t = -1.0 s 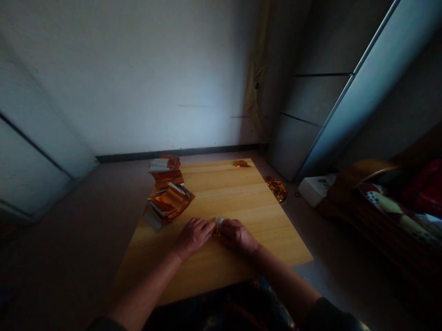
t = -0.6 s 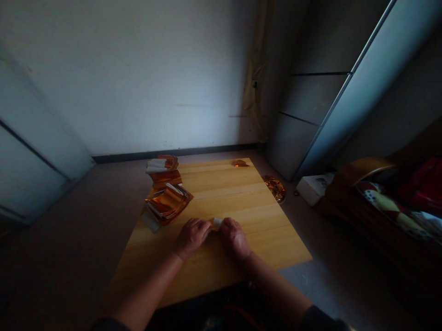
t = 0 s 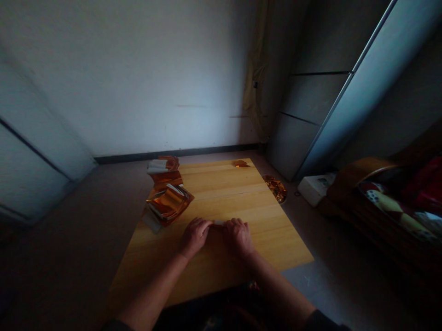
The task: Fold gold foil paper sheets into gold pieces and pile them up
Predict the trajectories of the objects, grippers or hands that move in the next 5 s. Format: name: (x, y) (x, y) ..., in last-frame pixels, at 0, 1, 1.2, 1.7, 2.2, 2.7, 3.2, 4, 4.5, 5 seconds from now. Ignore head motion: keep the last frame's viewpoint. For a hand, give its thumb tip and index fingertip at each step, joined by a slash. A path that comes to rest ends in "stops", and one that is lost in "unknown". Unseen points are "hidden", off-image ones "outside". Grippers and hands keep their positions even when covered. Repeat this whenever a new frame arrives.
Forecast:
right hand: (227, 228)/(225, 230) (230, 225)/(227, 225) (229, 226)/(226, 226) (228, 226)/(227, 227) (228, 217)/(226, 217) (224, 220)/(221, 222) (214, 222)/(222, 217) (230, 217)/(227, 218) (210, 221)/(224, 214) (228, 219)/(229, 216)

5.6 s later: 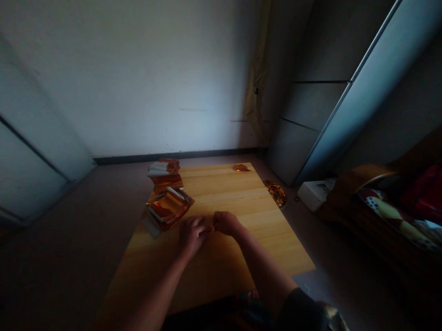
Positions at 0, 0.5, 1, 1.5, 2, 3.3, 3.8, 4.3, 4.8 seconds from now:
gold foil paper sheet: (212, 226) (209, 229) (209, 229) (212, 228) (218, 224) (221, 223) (219, 224) stops
left hand: (205, 231)/(210, 231) (201, 236)/(207, 235) (200, 238)/(207, 236) (205, 238)/(212, 236) (213, 232)/(222, 228) (214, 227)/(220, 221) (210, 228)/(215, 222) stops
right hand: (215, 227)/(213, 223) (206, 234)/(212, 221) (210, 232)/(212, 221) (218, 223)/(216, 218) (221, 221)/(222, 217) (230, 224)/(226, 223) stops

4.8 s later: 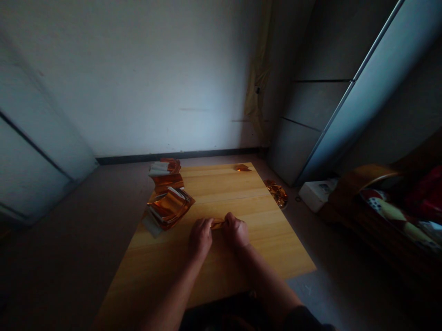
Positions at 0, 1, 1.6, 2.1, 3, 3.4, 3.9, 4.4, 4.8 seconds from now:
gold foil paper sheet: (218, 224) (218, 220) (220, 219) (244, 180) (246, 170) stops
left hand: (208, 226)/(214, 220) (205, 221)/(208, 217) (208, 221)/(210, 216) (209, 223)/(209, 214) (209, 227)/(210, 223) (209, 228)/(210, 224) (207, 225)/(213, 221) (177, 213)/(172, 207) (175, 215)/(176, 216)
right hand: (228, 222)/(226, 223) (229, 223)/(228, 218) (233, 221)/(229, 221) (254, 183)/(252, 184) (252, 172)/(253, 174) (252, 173)/(255, 172) (233, 199)/(230, 198) (211, 219)/(208, 218) (211, 219)/(209, 217)

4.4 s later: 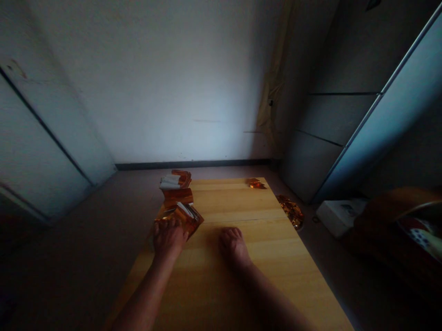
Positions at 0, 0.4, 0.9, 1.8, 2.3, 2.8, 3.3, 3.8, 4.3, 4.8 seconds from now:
gold foil paper sheet: (175, 216) (175, 221) (171, 220) (225, 258) (225, 262) (225, 261) (222, 250) (221, 245) stops
left hand: (185, 231)/(180, 223) (183, 233)/(183, 233) (177, 229)/(178, 231) (207, 249)/(209, 250) (203, 273)/(218, 254) (204, 273)/(218, 266) (213, 253)/(215, 255) (213, 246)/(211, 226) (214, 248)/(217, 238) (215, 247)/(218, 240)
right hand: (221, 241)/(218, 239) (221, 241)/(218, 238) (221, 241)/(218, 239) (241, 223)/(237, 219) (230, 233)/(224, 230) (229, 231)/(224, 231) (231, 253)/(226, 250) (229, 238)/(228, 228) (232, 241)/(229, 228) (234, 241)/(229, 228)

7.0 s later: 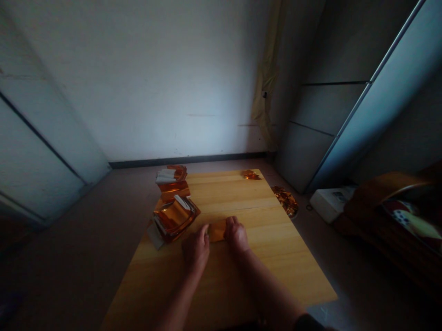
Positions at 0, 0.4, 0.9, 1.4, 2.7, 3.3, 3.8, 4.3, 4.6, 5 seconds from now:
left hand: (205, 235)/(207, 226) (205, 234)/(208, 226) (207, 235)/(209, 233) (211, 236)/(211, 233) (211, 235)/(212, 233) (211, 225)/(212, 221) (212, 226)/(212, 225) (211, 226)/(210, 228) (210, 228)/(210, 231) (208, 228)/(209, 226)
right hand: (230, 228)/(227, 225) (230, 226)/(227, 225) (230, 227)/(227, 227) (223, 233)/(227, 219) (224, 226)/(224, 222) (223, 229)/(224, 227) (229, 222)/(233, 216) (228, 221)/(231, 219) (227, 223)/(225, 220) (227, 222)/(224, 221)

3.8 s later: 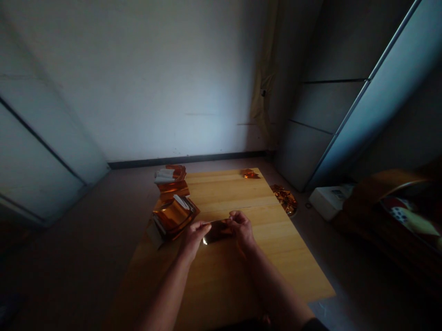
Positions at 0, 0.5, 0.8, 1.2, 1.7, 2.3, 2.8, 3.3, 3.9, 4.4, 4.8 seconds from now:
left hand: (211, 225)/(211, 224) (210, 225)/(209, 227) (209, 227)/(209, 230) (207, 227)/(208, 225) (208, 228)/(212, 229) (208, 239)/(214, 232) (206, 241)/(213, 231) (201, 243)/(213, 231) (210, 244)/(213, 229) (205, 231)/(207, 231) (204, 227)/(206, 217)
right hand: (228, 220)/(232, 215) (227, 220)/(230, 218) (225, 222)/(224, 219) (226, 221)/(223, 220) (225, 233)/(221, 235) (217, 238)/(221, 233) (228, 238)/(225, 234) (237, 229)/(234, 230) (224, 241)/(222, 241) (225, 227)/(223, 228) (227, 222)/(225, 216)

